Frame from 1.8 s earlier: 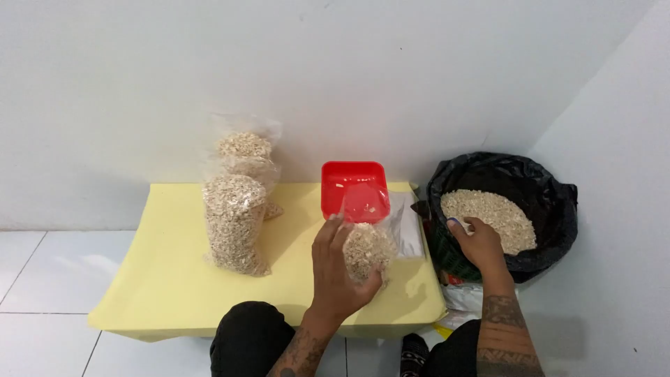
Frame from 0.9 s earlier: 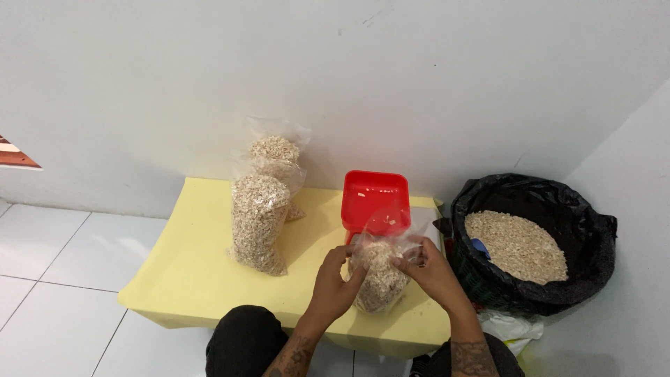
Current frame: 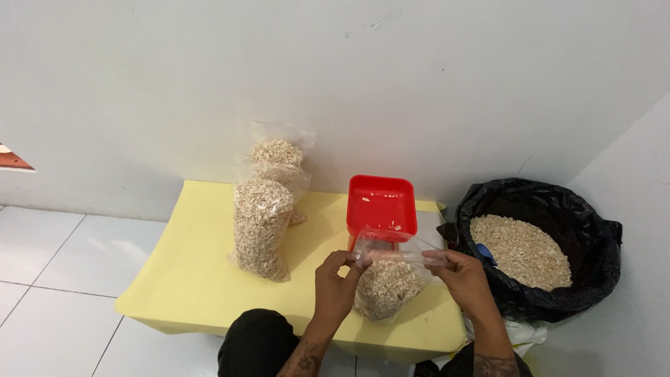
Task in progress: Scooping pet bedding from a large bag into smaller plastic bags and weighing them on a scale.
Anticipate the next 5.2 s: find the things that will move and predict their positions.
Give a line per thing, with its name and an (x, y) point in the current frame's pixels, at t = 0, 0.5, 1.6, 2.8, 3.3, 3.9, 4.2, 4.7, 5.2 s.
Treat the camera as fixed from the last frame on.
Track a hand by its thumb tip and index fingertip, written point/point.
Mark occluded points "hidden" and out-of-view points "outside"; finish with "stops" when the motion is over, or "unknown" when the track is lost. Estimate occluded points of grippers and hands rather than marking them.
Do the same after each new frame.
clear plastic bag of pet bedding: (387, 283) (385, 288) (382, 291) (380, 296) (377, 291) (378, 279) (378, 289) stops
left hand: (369, 263)/(360, 264) (364, 261)/(362, 258) (374, 265)/(370, 265) (359, 266)/(363, 279) (350, 253)/(358, 252) (347, 249)/(349, 253) (343, 253)/(343, 255) (348, 248)/(344, 246) (376, 305)/(367, 261)
right hand: (431, 270)/(425, 257) (425, 261)/(424, 254) (400, 293)/(401, 263) (414, 264)/(403, 277) (423, 250)/(413, 250) (436, 238)/(428, 243) (426, 247)/(425, 249) (423, 249)/(419, 265) (401, 301)/(404, 266)

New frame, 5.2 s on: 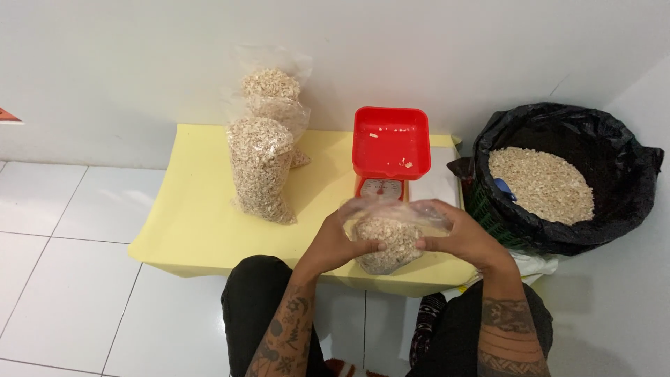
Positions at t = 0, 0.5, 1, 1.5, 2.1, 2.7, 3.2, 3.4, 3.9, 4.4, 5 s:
left hand: (384, 252)/(373, 207) (370, 211)/(370, 215) (361, 210)/(331, 184) (398, 259)/(390, 208) (377, 275)/(377, 211) (377, 272)/(378, 212) (379, 270)/(379, 215) (382, 272)/(378, 216) (367, 225)/(335, 204) (352, 233)/(330, 198) (329, 217)/(305, 187)
right hand: (411, 247)/(413, 210) (415, 207)/(419, 231) (408, 215)/(420, 234) (407, 204)/(410, 191) (382, 272)/(386, 208) (380, 271)/(383, 209) (382, 269)/(383, 211) (376, 267)/(385, 208) (404, 230)/(414, 200) (424, 220)/(427, 195) (405, 240)/(418, 205)

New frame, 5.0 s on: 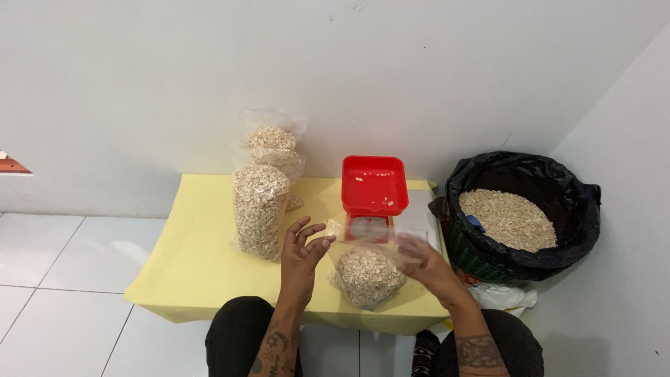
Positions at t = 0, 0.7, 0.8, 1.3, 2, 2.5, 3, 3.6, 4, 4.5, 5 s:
clear plastic bag of pet bedding: (370, 272) (373, 262) (374, 263) (372, 280) (404, 153) (385, 151) (383, 151) (381, 158) stops
left hand: (327, 244)/(306, 218) (380, 283)/(354, 258) (386, 290)/(355, 261) (372, 303)/(364, 283) (372, 174)/(362, 146) (356, 160)/(360, 152) (371, 160)/(356, 146) (371, 169)/(345, 152) (314, 163)/(307, 150) (328, 189)/(323, 186) (325, 228)/(323, 225)
right hand: (395, 266)/(405, 237) (372, 298)/(381, 258) (370, 302)/(379, 257) (393, 331)/(394, 276) (385, 201)/(416, 166) (375, 185)/(401, 169) (374, 185)/(390, 164) (380, 188)/(411, 164) (430, 198)/(437, 171) (421, 225)/(423, 218) (425, 241)/(428, 242)

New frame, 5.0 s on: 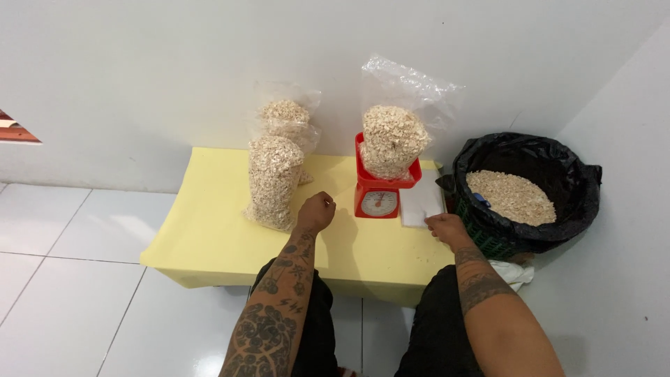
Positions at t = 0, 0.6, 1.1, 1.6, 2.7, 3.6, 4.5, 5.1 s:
left hand: (332, 205)/(330, 203) (349, 227)/(344, 228) (359, 230)/(351, 229) (376, 229)/(353, 219) (281, 227)/(279, 225) (322, 202)/(325, 186) (390, 167)/(365, 147) (395, 179)/(378, 137)
right hand: (427, 221)/(429, 222) (419, 226)/(423, 226) (393, 227)/(396, 226) (378, 228)/(382, 228) (456, 251)/(458, 270) (435, 215)/(428, 216) (394, 181)/(399, 163) (393, 175)/(401, 151)

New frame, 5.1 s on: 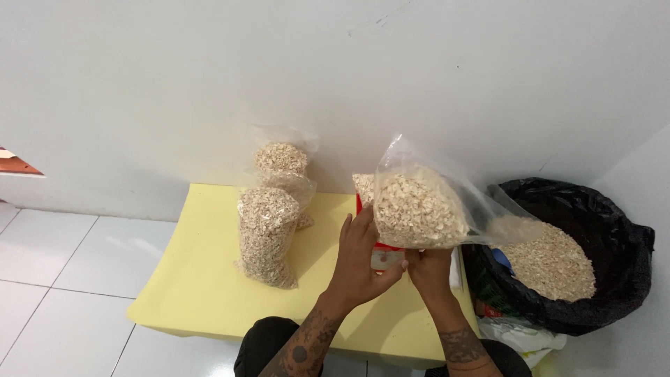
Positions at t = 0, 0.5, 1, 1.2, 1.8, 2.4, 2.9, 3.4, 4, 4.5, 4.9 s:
clear plastic bag of pet bedding: (417, 205) (398, 240) (384, 272) (395, 277) (393, 293) (392, 288) (393, 293) (411, 306) (408, 308) (398, 304) (403, 300)
left hand: (407, 265)/(388, 210) (381, 294)/(361, 244) (361, 315)/(353, 261) (376, 311)/(371, 274) (369, 323)/(365, 287) (354, 285)/(349, 253) (380, 264)/(382, 255) (412, 298)/(415, 296) (410, 302)/(406, 287) (382, 287)/(383, 253) (405, 310)/(400, 289)
right hand: (406, 242)/(417, 213) (400, 277)/(416, 245) (410, 303)/(415, 270) (419, 308)/(417, 285) (419, 326)/(416, 303) (432, 300)/(427, 274) (438, 279)/(425, 268) (460, 246)/(445, 234) (432, 276)/(422, 277) (426, 287)/(419, 291) (432, 280)/(420, 278)

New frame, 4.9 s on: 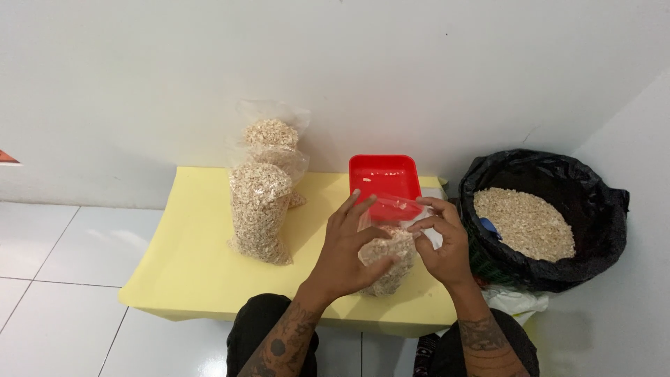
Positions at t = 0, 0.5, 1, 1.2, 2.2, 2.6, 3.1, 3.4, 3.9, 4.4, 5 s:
clear plastic bag of pet bedding: (392, 254) (390, 254) (389, 256) (385, 263) (389, 268) (390, 270) (391, 260) (391, 257) (391, 256) (400, 253) (404, 248)
left hand: (394, 259)/(388, 240) (394, 258)/(380, 246) (378, 237)/(378, 243) (372, 231)/(373, 233) (388, 246)/(383, 240) (389, 250)/(384, 246) (384, 242)/(378, 239) (379, 232)/(373, 222) (389, 239)/(381, 218) (400, 235)/(396, 230) (413, 268)/(409, 267)
right hand: (418, 233)/(407, 231) (452, 213)/(418, 213) (445, 226)/(441, 241) (444, 226)/(436, 242) (415, 227)/(414, 212) (404, 231)/(417, 206) (410, 215)/(413, 200) (451, 195)/(438, 190) (453, 209)/(444, 192) (443, 196)/(430, 191) (416, 213)/(419, 197)

